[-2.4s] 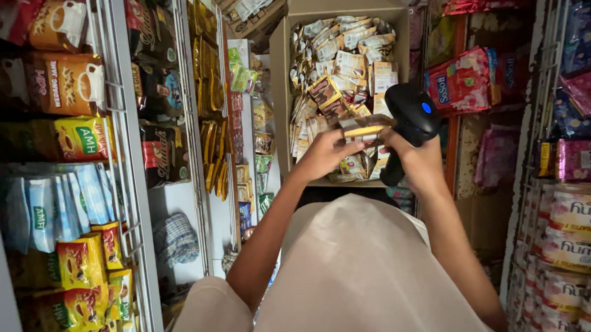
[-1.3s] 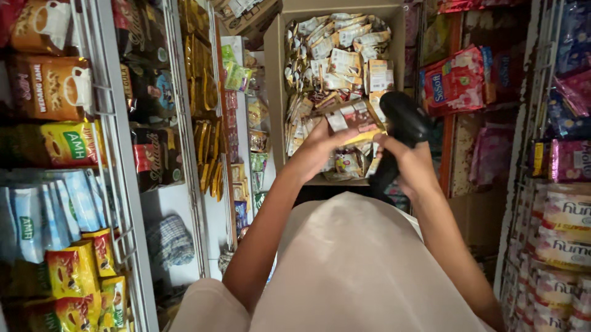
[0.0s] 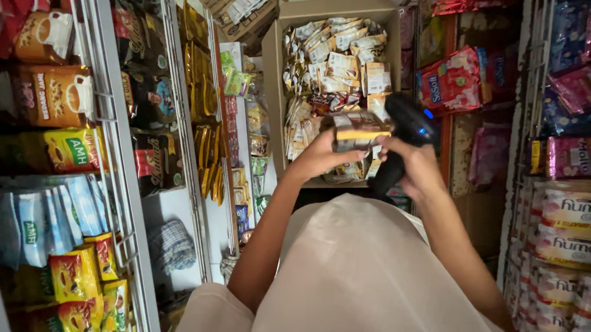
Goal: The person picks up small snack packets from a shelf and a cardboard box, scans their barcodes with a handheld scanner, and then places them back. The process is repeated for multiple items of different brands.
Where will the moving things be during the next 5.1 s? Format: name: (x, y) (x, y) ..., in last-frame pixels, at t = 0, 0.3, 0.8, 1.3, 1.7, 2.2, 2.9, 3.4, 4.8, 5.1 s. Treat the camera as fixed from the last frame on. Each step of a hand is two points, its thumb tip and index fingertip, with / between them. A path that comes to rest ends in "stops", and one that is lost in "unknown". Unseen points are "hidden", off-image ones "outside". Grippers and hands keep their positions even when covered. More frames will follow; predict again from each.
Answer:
black handheld barcode scanner: (407, 127) (407, 126) (388, 149) (396, 134) (399, 138) (395, 147) (398, 141) (390, 146) (376, 128) (379, 125)
strip of brown and yellow Good Day coffee sachets: (358, 131) (353, 128) (344, 120) (350, 134) (344, 127) (347, 135) (346, 129) (344, 137) (340, 107) (343, 101)
left hand: (359, 151)/(361, 131) (352, 136)/(353, 128) (345, 134)/(347, 124) (358, 155)/(360, 131) (353, 143)/(354, 133) (353, 140)/(356, 130) (349, 134)/(351, 125) (348, 137)/(351, 127) (346, 121)/(347, 105) (348, 118)/(349, 103)
right hand: (381, 141)/(385, 129) (384, 143)/(390, 133) (373, 168)/(376, 154) (373, 147)/(378, 135) (379, 157)/(384, 142) (376, 163)/(379, 147) (378, 159)/(383, 150) (371, 162)/(376, 148) (364, 149)/(372, 128) (367, 144)/(378, 121)

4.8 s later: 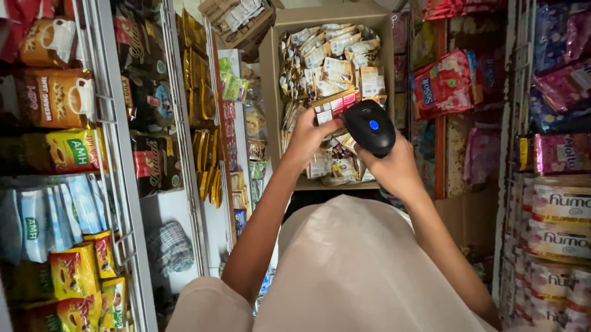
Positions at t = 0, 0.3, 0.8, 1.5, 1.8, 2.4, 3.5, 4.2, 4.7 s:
black handheld barcode scanner: (369, 128) (373, 124) (385, 94) (375, 116) (381, 126) (370, 141) (330, 88) stops
strip of brown and yellow Good Day coffee sachets: (335, 108) (337, 103) (333, 115) (328, 95) (330, 103) (318, 158) (322, 147) (347, 142) (343, 124)
left hand: (341, 122)/(341, 106) (343, 119)/(344, 104) (344, 128)/(346, 111) (335, 108)/(339, 96) (338, 115)/(340, 108) (305, 139)/(313, 142) (297, 117)/(320, 119) (334, 147)/(340, 129) (340, 136)/(334, 117)
right hand: (358, 148)/(366, 128) (361, 144)/(372, 121) (356, 121)/(360, 110) (358, 145)/(363, 128) (368, 152)/(373, 135) (363, 135)/(361, 138) (335, 158)/(328, 159) (357, 132)/(355, 132) (362, 100)/(368, 103)

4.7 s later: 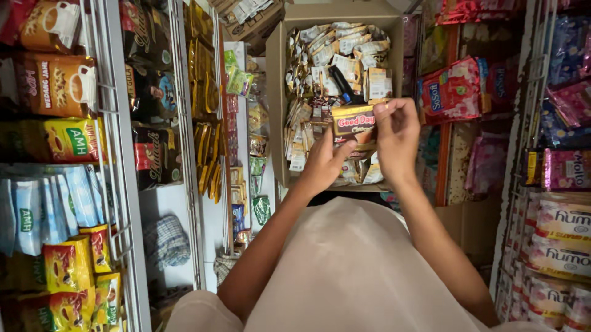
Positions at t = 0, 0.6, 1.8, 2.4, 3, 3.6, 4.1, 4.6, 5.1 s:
strip of brown and yellow Good Day coffee sachets: (356, 129) (363, 134) (315, 123) (365, 135) (353, 138) (364, 142) (337, 121) (341, 144) (345, 133)
left hand: (351, 140)/(346, 121) (354, 139)/(351, 117) (297, 101)/(285, 86) (344, 135)/(347, 115) (322, 128)/(342, 122) (373, 149)/(361, 119) (338, 113)/(327, 103) (328, 117)/(318, 105) (332, 134)/(347, 124)
right hand: (378, 106)/(384, 110) (360, 147)/(360, 133) (356, 181)/(353, 174) (388, 130)/(384, 128) (366, 122)/(375, 115) (375, 114)/(358, 119) (352, 169)/(353, 158) (373, 162)/(376, 151) (391, 121)/(370, 119)

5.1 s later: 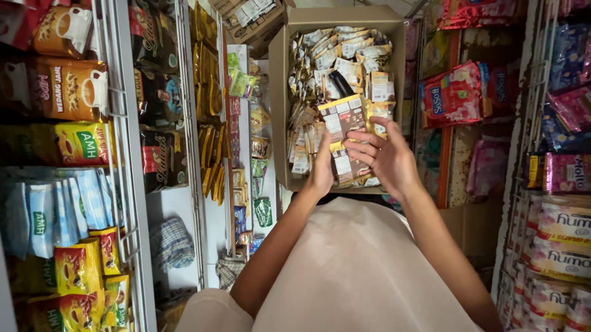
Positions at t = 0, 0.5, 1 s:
strip of brown and yellow Good Day coffee sachets: (346, 134) (361, 131) (376, 144)
left hand: (332, 135)/(347, 125) (354, 147)/(348, 125) (340, 147)/(346, 117)
right hand: (392, 122)/(371, 120) (384, 130)/(351, 153) (383, 148)/(372, 132)

